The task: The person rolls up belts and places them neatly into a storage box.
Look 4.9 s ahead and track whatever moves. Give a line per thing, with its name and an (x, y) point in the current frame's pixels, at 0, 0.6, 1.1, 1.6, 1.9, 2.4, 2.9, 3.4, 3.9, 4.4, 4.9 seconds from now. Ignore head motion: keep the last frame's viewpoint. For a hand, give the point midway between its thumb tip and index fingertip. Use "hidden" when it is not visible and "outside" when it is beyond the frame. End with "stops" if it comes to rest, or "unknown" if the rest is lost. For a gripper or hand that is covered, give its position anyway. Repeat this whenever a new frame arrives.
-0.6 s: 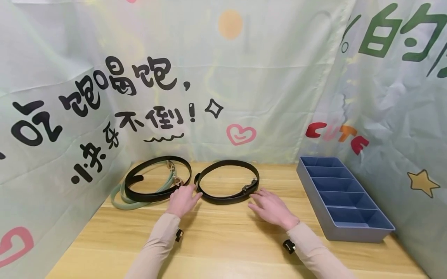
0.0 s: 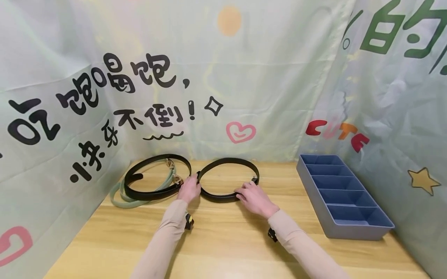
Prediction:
black belt with dark buckle: (228, 180) (233, 180) (248, 184) (251, 184) (251, 185) (252, 184) stops
left hand: (202, 180) (209, 181) (215, 188) (217, 187) (219, 190) (228, 199) (231, 200) (229, 200) (232, 204) (233, 209) (233, 205)
right hand: (239, 195) (256, 188) (273, 177) (240, 194) (231, 212) (242, 209) (239, 210) (240, 207) (238, 206) (232, 210) (231, 208)

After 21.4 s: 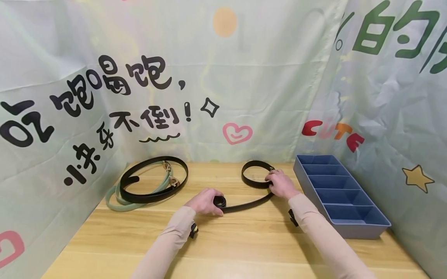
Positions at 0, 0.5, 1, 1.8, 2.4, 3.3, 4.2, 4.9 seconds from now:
right hand: (272, 183) (270, 182) (258, 178) (229, 204) (228, 212) (231, 209) stops

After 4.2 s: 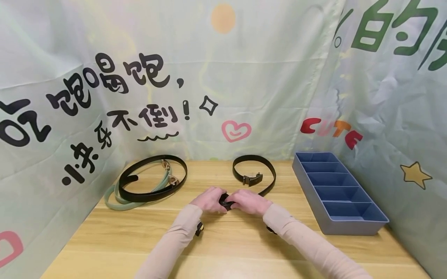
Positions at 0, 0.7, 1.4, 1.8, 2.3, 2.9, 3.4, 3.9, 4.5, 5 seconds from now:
black belt with dark buckle: (249, 182) (248, 182) (246, 182) (245, 182) (244, 183) (244, 184) (244, 184) (246, 184) (244, 185) (240, 184)
left hand: (231, 208) (232, 208) (232, 209) (232, 209) (233, 208) (235, 209) (235, 206) (245, 185) (237, 183) (220, 178)
right hand: (231, 208) (231, 209) (231, 209) (233, 209) (235, 208) (236, 208) (238, 208) stops

